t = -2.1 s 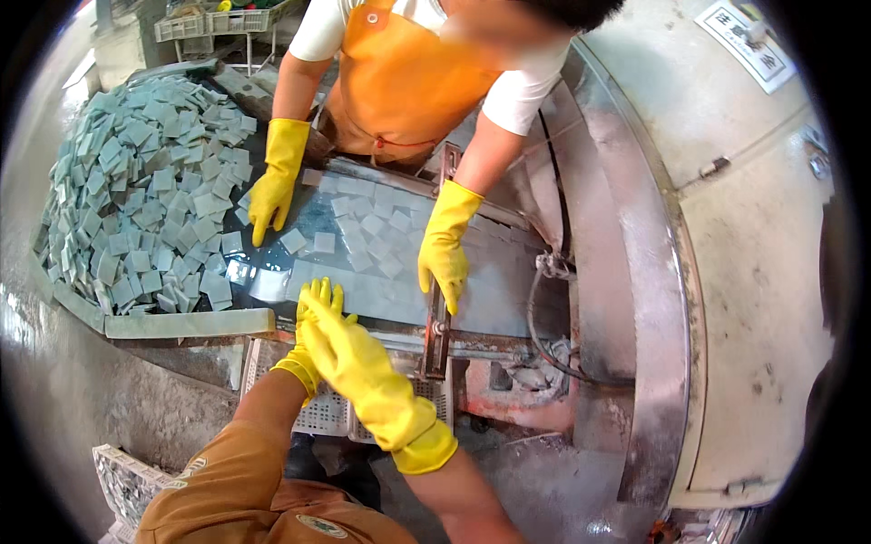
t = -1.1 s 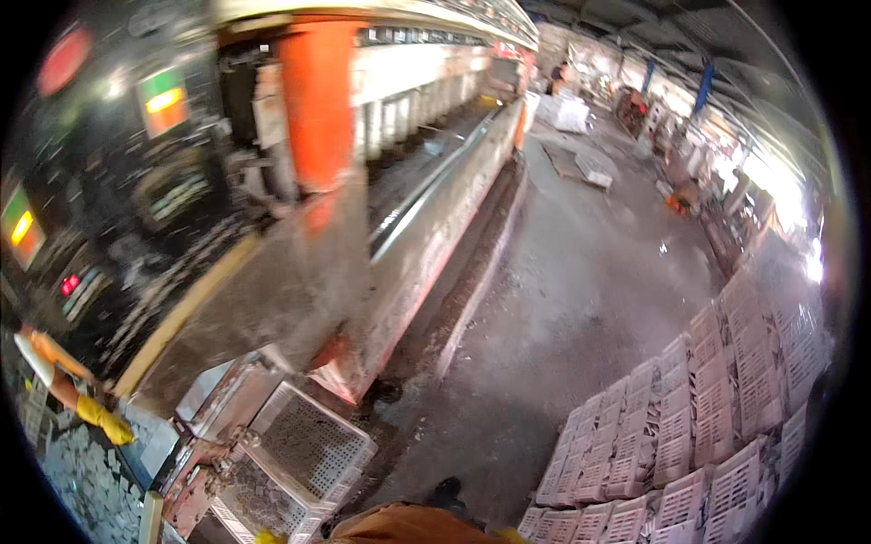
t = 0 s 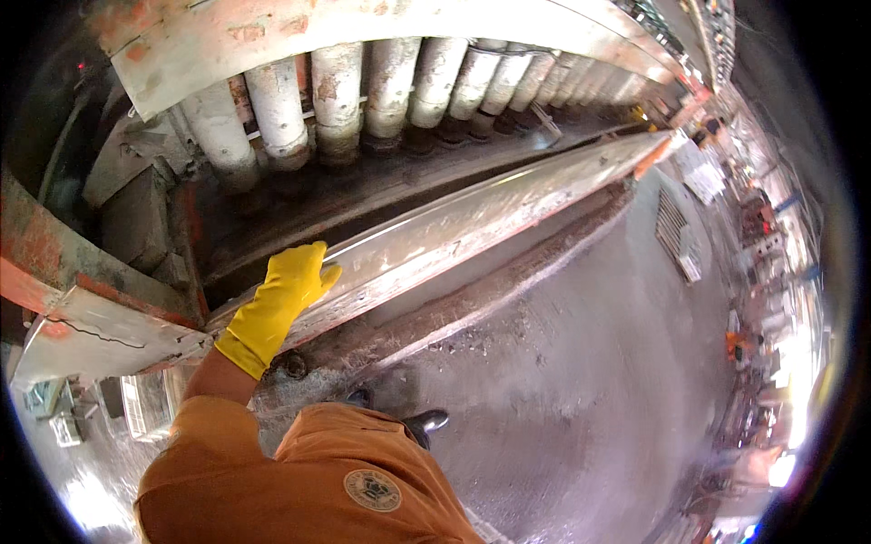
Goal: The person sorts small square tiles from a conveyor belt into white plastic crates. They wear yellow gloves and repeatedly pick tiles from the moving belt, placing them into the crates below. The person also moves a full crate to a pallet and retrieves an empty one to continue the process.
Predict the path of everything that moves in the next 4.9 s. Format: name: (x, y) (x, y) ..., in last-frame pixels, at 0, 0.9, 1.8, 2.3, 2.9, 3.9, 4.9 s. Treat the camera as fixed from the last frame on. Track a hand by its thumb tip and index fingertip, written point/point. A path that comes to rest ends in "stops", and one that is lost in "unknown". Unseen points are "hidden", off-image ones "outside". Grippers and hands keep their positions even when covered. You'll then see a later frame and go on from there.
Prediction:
left hand: (336, 270)/(321, 246) (302, 239)/(282, 243) (305, 275)/(286, 276) (302, 276)/(285, 278) (322, 268)/(303, 268) (312, 281)/(302, 282) (576, 188)/(574, 162)
right hand: (457, 474)/(460, 475) (510, 175)/(511, 166) (508, 198)/(518, 195) (506, 197)/(515, 194) (490, 195)/(499, 187) (530, 339)/(538, 328) (621, 336)/(616, 335)

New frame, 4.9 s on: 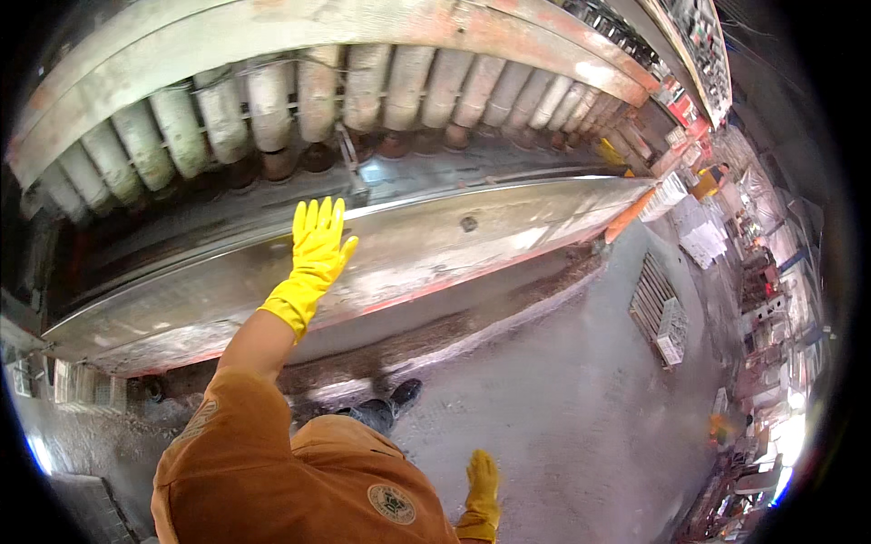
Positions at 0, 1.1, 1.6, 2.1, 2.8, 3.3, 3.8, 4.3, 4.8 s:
left hand: (350, 239)/(337, 200) (510, 198)/(509, 169) (471, 196)/(469, 173) (569, 276)/(559, 277) (588, 272)/(580, 272) (640, 219)/(633, 216) (627, 181)/(621, 174) (611, 165)/(606, 162) (617, 166)/(614, 161)
right hand: (480, 459)/(480, 453) (585, 401)/(579, 407) (639, 316)/(633, 316) (637, 366)/(632, 372) (683, 305)/(679, 308) (664, 309)/(663, 314) (672, 267)/(672, 269) (662, 216)/(660, 220) (636, 170)/(634, 173)

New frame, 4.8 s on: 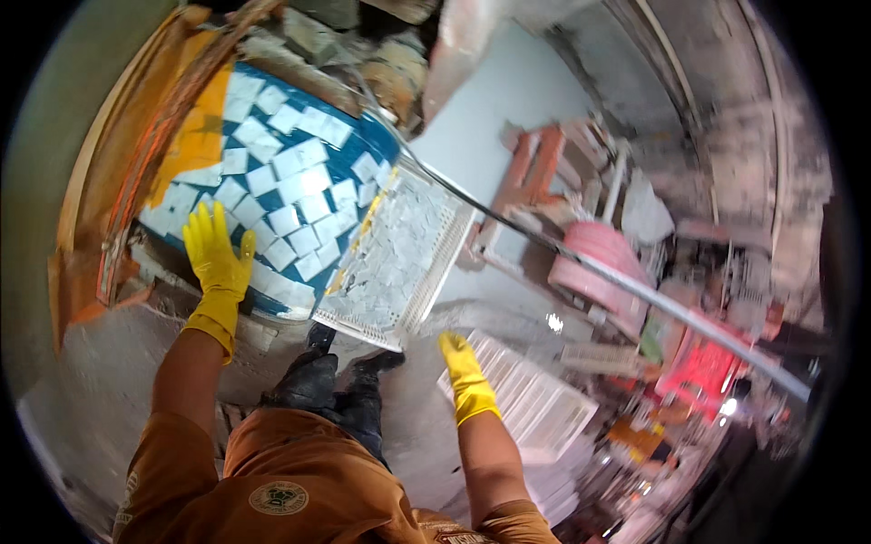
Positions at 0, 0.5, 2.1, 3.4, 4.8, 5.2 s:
yellow plastic board: (362, 231) hidden hidden (335, 244) (499, 260) (600, 256)
bunch of small square tiles: (286, 184) (286, 184) (272, 237) (349, 253) hidden hidden
left hand: (247, 233)/(217, 202) (255, 234)/(223, 204) (210, 230)/(179, 220) (324, 303)/(312, 303) (384, 310)/(361, 293) (379, 354)/(362, 337)
right hand: (441, 334)/(445, 332) (293, 130)/(293, 101) (225, 155)/(215, 136) (369, 204)/(359, 186) (531, 272)/(528, 261) (609, 304)/(611, 296)

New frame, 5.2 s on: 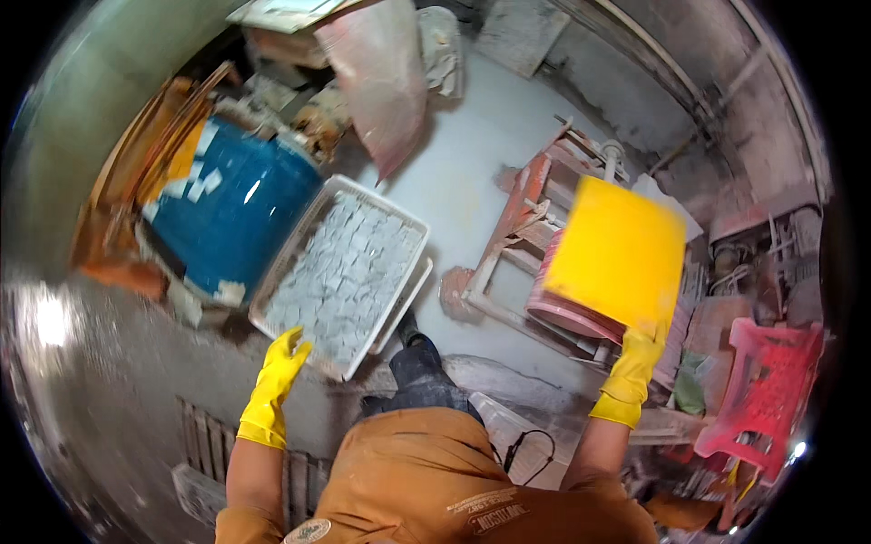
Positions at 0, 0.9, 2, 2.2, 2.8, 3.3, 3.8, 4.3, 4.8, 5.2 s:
white plastic crate full of tiles: (342, 276) (342, 276) (342, 276) (335, 285) (349, 299) (327, 326) (283, 460) (261, 494) (233, 496) (233, 485)
left hand: (308, 345)/(299, 328) (216, 285)/(193, 276) (317, 374)/(312, 383) (301, 356)/(304, 363) (305, 355)/(317, 364) (278, 368)/(289, 375) (315, 530)/(324, 528) outside/(349, 540) (300, 537)/(302, 530) (297, 523)/(300, 517)
right hand: (639, 318)/(641, 308) (277, 204)/(274, 186) (395, 211)/(397, 198) (381, 203)/(386, 203) (387, 195)/(390, 197) (387, 233)/(400, 240) (258, 367)/(270, 365) (184, 449)/(191, 439) (170, 476)/(173, 467) (172, 463)/(169, 451)

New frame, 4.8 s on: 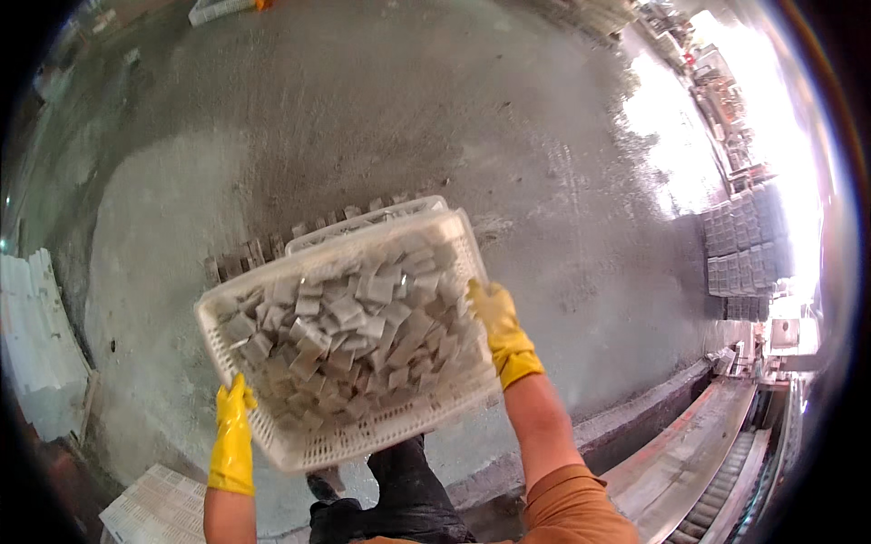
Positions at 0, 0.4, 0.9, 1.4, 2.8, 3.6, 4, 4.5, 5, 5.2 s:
white plastic crate full of tiles: (354, 337) (368, 305) (374, 316) (374, 315) (388, 299) stops
empty white plastic crate: hidden (137, 534) (137, 534) (137, 534) (137, 534) outside outside outside outside outside
left hand: (235, 360)/(242, 377) (257, 338)/(261, 358) (262, 355)/(268, 371) (284, 351)/(287, 361) outside outside outside outside stops
right hand: (475, 275)/(475, 288) (481, 259)/(492, 274) (491, 275)/(504, 288) (474, 297)/(506, 279) (305, 519)/(313, 502) (173, 537)/(176, 526) outside/(169, 534) outside outside outside

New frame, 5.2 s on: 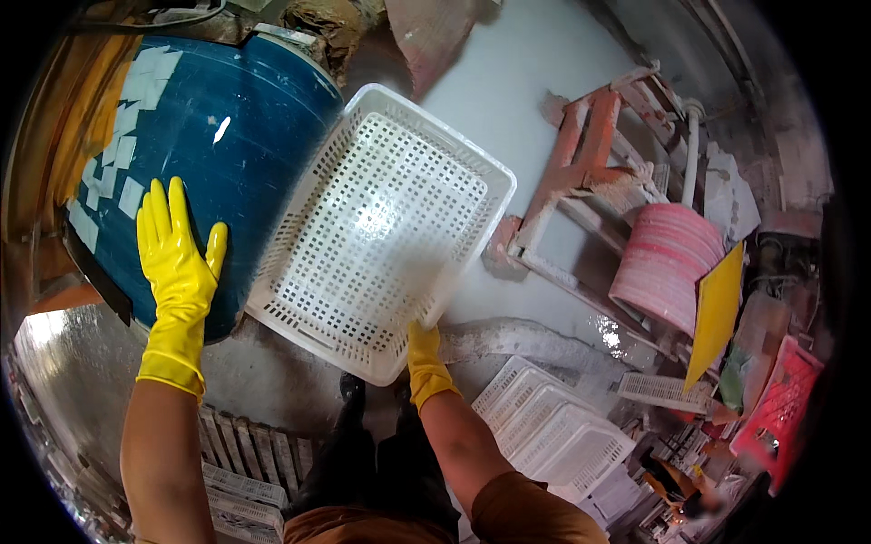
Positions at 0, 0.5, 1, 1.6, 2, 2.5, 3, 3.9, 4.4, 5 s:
yellow plastic board: (716, 313) (716, 313) (716, 313) (623, 391) (584, 398) (326, 248) (301, 226) (280, 276) (271, 300) hidden
empty white plastic crate: (381, 233) (374, 238) (369, 252) stops
left hand: (206, 227)/(171, 185) (204, 231)/(168, 188) (198, 223)/(169, 189) (212, 231)/(171, 194) (144, 254)/(117, 228) (150, 265)/(122, 236) (154, 267)/(122, 234) (145, 315)/(113, 300) outside (169, 482)/(171, 477)
right hand: (411, 320)/(419, 307) (402, 321)/(410, 310) (661, 330)/(647, 310) (600, 438)/(605, 415) (510, 403)/(492, 381) (308, 257)/(286, 265) (279, 267)/(266, 269) (166, 177)/(195, 141) (176, 160)/(198, 132) (106, 329)/(101, 312)

